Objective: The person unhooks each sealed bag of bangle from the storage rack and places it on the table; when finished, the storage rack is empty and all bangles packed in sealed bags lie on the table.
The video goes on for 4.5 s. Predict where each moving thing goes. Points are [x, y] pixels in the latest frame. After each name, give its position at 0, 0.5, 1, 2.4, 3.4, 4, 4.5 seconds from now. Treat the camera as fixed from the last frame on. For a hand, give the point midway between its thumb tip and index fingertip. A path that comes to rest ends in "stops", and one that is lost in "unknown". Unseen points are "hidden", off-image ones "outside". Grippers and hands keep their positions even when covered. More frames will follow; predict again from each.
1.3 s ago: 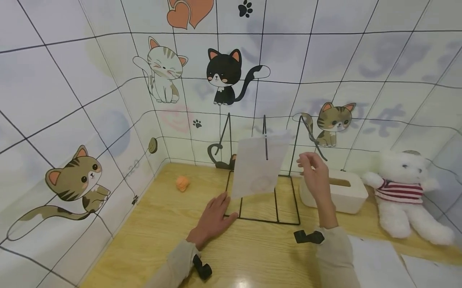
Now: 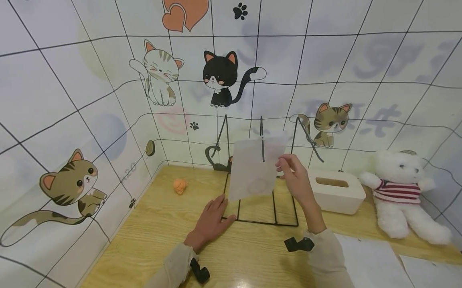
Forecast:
sealed plastic bag with pink bangle: [256, 167] [256, 167] [256, 167] [258, 170] [260, 172] [260, 176] [261, 178]

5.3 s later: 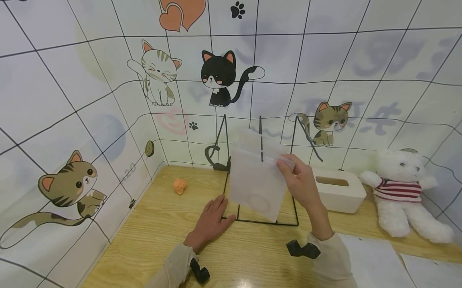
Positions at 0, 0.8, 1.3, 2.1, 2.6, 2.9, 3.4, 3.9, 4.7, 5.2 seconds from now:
sealed plastic bag with pink bangle: [258, 183] [259, 190] [261, 192] [260, 197] [260, 207] [258, 226] [256, 236] [258, 233] [264, 229] [265, 231]
right hand: [280, 162] [281, 165] [283, 167] [279, 172] [271, 183] [268, 201] [267, 209] [272, 205] [275, 197] [278, 199]

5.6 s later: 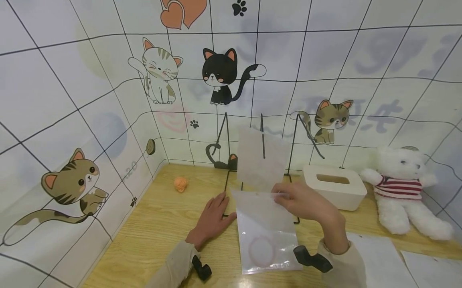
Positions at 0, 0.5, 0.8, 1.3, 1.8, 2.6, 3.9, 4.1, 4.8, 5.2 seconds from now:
sealed plastic bag with pink bangle: [267, 232] [261, 243] [258, 250] [259, 257] [272, 258] [302, 263] [308, 266] [306, 266] [302, 266] [302, 266]
right hand: [277, 200] [274, 205] [267, 209] [280, 216] [298, 223] [317, 234] [318, 233] [318, 232] [320, 232] [320, 225]

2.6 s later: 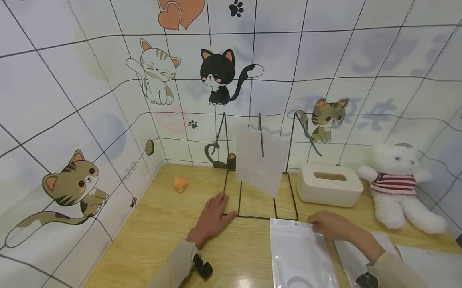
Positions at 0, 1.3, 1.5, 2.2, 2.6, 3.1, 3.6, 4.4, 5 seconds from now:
right hand: [315, 230] [316, 230] [316, 229] [318, 229] [318, 222] [304, 199] [300, 176] [298, 164] [289, 154]

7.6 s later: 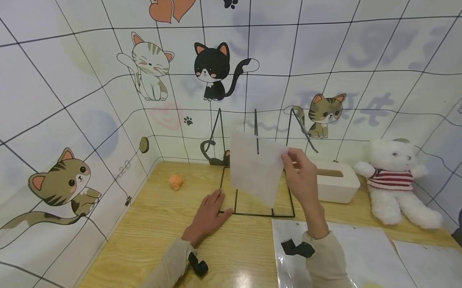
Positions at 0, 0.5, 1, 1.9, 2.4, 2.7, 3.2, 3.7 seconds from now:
translucent white sealed bangle bag: [257, 166] [257, 166] [254, 170] [254, 175] [253, 175] [252, 176] [253, 178] [255, 181]
right hand: [285, 154] [283, 155] [282, 157] [285, 163] [283, 163] [285, 165] stops

